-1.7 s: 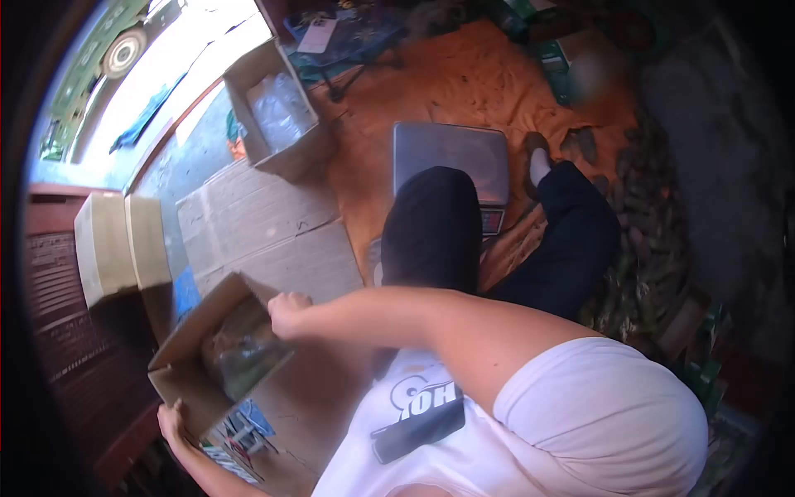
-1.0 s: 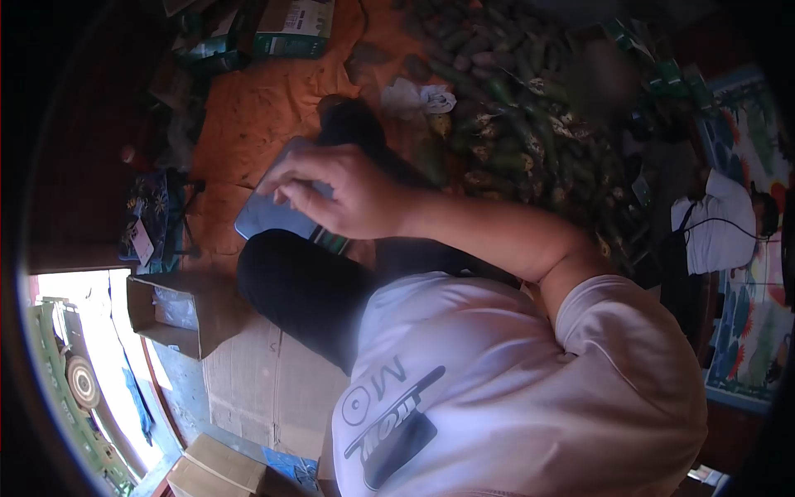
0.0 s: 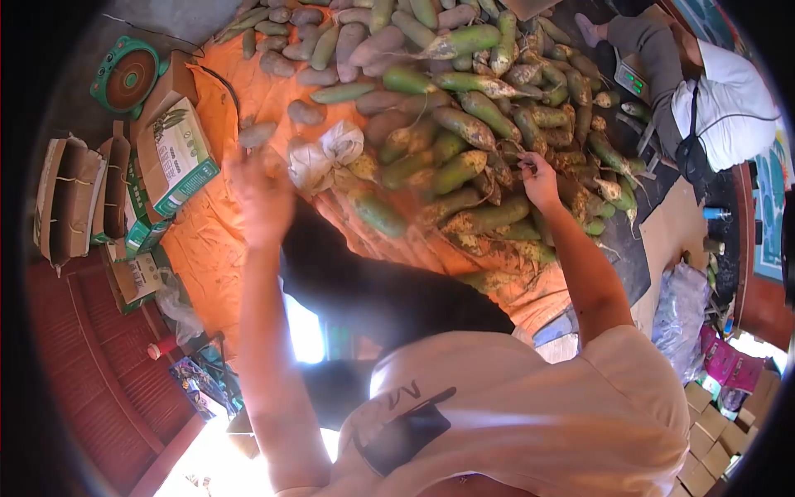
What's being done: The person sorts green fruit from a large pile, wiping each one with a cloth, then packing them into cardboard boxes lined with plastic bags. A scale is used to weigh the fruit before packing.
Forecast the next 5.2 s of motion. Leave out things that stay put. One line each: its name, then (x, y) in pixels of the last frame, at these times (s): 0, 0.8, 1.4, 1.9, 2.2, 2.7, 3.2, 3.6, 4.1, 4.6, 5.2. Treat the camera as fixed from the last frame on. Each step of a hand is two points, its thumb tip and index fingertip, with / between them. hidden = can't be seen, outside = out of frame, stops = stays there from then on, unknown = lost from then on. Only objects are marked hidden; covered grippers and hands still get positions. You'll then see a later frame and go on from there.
plain brown open cardboard box: (528, 6) (528, 6) (528, 6) outside outside outside outside outside (172, 162) (250, 372) (257, 362)
left hand: (282, 177)/(256, 149) (445, 189)/(462, 158) (455, 175)/(470, 153) (450, 175)/(473, 148) (452, 175)/(473, 147) (457, 174)/(476, 149) (453, 163)/(453, 140) (235, 159)/(269, 111) (208, 423)/(202, 414) (250, 459)/(243, 450) (259, 441)/(255, 432)
right hand: (525, 165)/(521, 153) (552, 50)/(549, 38) (557, 13)/outside (553, 8)/outside (561, 5)/outside outside outside unknown

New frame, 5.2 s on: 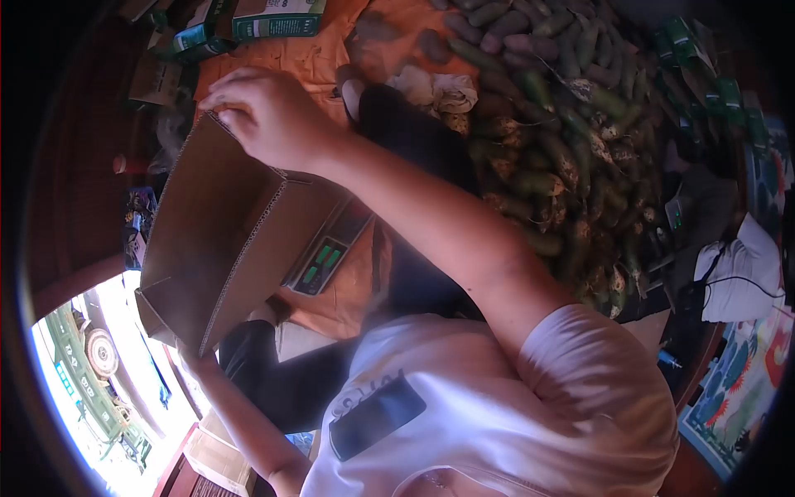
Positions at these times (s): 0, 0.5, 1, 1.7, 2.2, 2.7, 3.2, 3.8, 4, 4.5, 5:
clear plastic bag: hidden (165, 343) (184, 321) (154, 350) (99, 322) (199, 77) (570, 145) (514, 144) (517, 143) (533, 161) (527, 174)
left hand: (184, 321)/(184, 308) (146, 383)/(144, 378) (173, 338)/(172, 336) (121, 365)/(121, 367) unknown
right hand: (229, 112)/(214, 103) (478, 52)/(469, 34) (114, 176)/(106, 168) (100, 325)/(96, 325) (70, 286)/(65, 284) unknown

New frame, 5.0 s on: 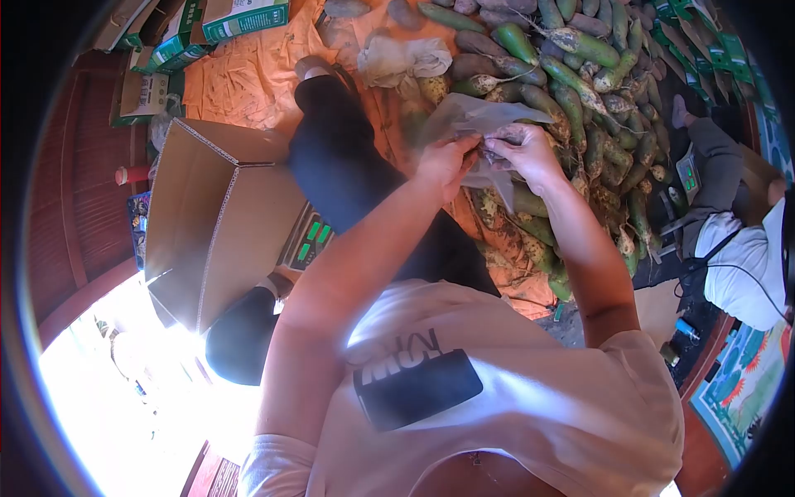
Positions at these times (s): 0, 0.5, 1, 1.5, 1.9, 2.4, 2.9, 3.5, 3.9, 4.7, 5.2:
clear plastic bag: (482, 134) (482, 134) (463, 130) (478, 137) (519, 87) outside (182, 112) (148, 271) (182, 231) (178, 222) (171, 217)
left hand: (475, 134)/(475, 133) (478, 143)/(475, 140) (476, 150)/(466, 156) (456, 132)/(455, 133) (431, 103)/(418, 88) outside (101, 177)/(93, 148) (126, 283)/(90, 260) (176, 229)/(169, 218) (151, 206)/(157, 185) (135, 197)/(142, 182)
right hand: (488, 142)/(488, 140) (478, 157)/(488, 149) (485, 149)/(488, 150) (497, 136)/(497, 132) (623, 48)/(625, 55) unknown

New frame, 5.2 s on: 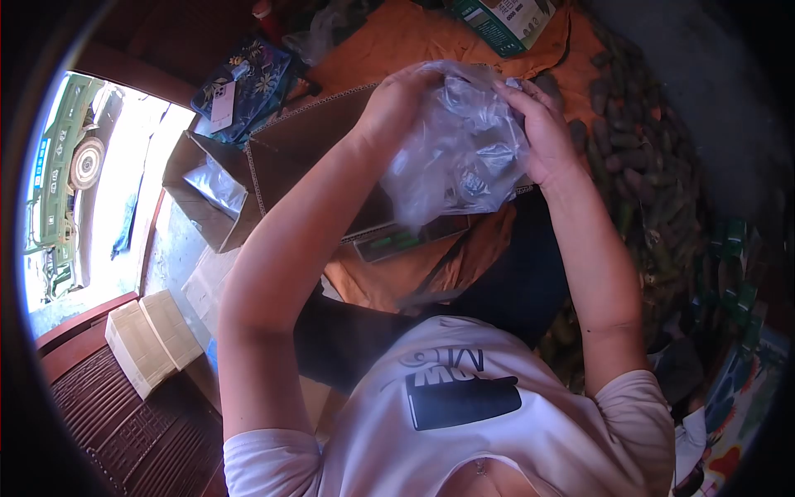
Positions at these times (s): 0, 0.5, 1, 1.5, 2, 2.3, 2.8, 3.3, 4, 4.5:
plain brown open cardboard box: (385, 159) (385, 159) (388, 152) (393, 149) (391, 144) (391, 147) (390, 156) (368, 162) (360, 168) (357, 165)
clear plastic bag: (453, 143) (474, 153) (470, 148) (468, 149) (470, 143) (466, 145) (435, 147) (384, 144) (382, 149) (415, 143)
left hand: (434, 72)/(454, 74) (473, 98)/(460, 103) (469, 95)/(463, 104) (462, 120)/(464, 108) (453, 103)/(454, 104) (458, 110)/(457, 113) (395, 162)/(380, 113) (261, 144)/(263, 135) (306, 159)/(295, 133) (281, 161)/(287, 152)
right hand: (504, 83)/(497, 82) (499, 63)/(506, 64) (479, 51)/(484, 63) (492, 60)/(497, 65) (497, 58)/(494, 62) (491, 64)/(491, 67) (526, 78)/(523, 74) (444, 176)/(443, 176) (338, 187)/(334, 177) (354, 193)/(354, 188)

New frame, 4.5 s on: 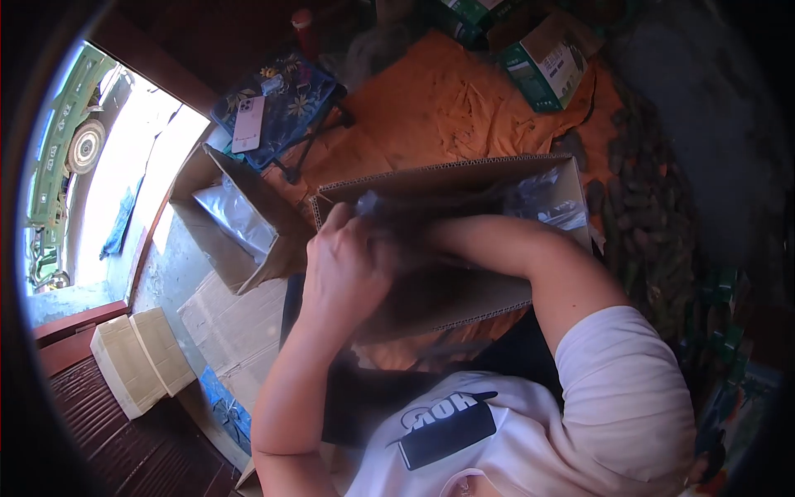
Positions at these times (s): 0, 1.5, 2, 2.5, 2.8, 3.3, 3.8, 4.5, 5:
plain brown open cardboard box: (447, 246) (440, 233) (449, 230) (444, 229) (446, 230) (453, 226) stops
clear plastic bag: (478, 211) (511, 237) stops
white wiping cloth: hidden (587, 237) (587, 237) (598, 238) (654, 291) (577, 306) (590, 305) (631, 360) (644, 291)
plump green radish-like fruit: hidden (565, 289) (565, 289) (565, 289) (565, 289) (565, 289) (569, 296) (656, 333) (636, 328)
left hand: (375, 238)/(380, 227) (337, 232)/(309, 201) (354, 243)/(327, 209) (351, 264)/(313, 227) (349, 273)/(311, 234) (399, 293)/(368, 263) (639, 331)/(657, 310) (651, 346)/(672, 322) (650, 296)/(637, 293)
right hand: (397, 249)/(395, 241) (620, 345)/(622, 340) (596, 280)/(603, 267) (627, 247)/(629, 242) (669, 292)/(676, 285) (544, 287)/(570, 281) (574, 294)/(578, 279) (664, 329)/(651, 320) (645, 296)/(650, 280)

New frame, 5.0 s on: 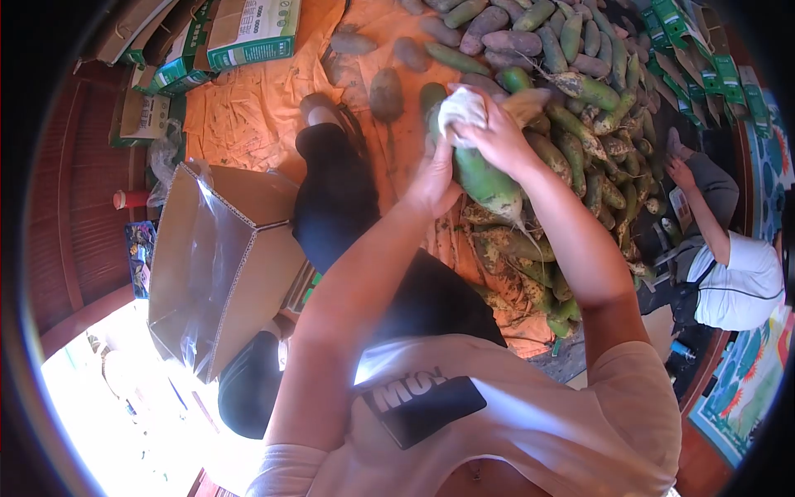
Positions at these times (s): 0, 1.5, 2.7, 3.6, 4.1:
white wiping cloth: (462, 114) (460, 105) (487, 111) (467, 150) (490, 83)
plump green radish-like fruit: (484, 176) (437, 130) (424, 125) (414, 121) (437, 117)
left hand: (444, 124)/(466, 124) (381, 92)/(424, 85) (359, 98)/(405, 78) (417, 104)/(393, 116) (396, 90)/(434, 85)
right hand: (450, 127)/(456, 94) (447, 105)/(440, 100) (476, 103)/(464, 107) (486, 176)/(456, 144) (497, 70)/(475, 66)

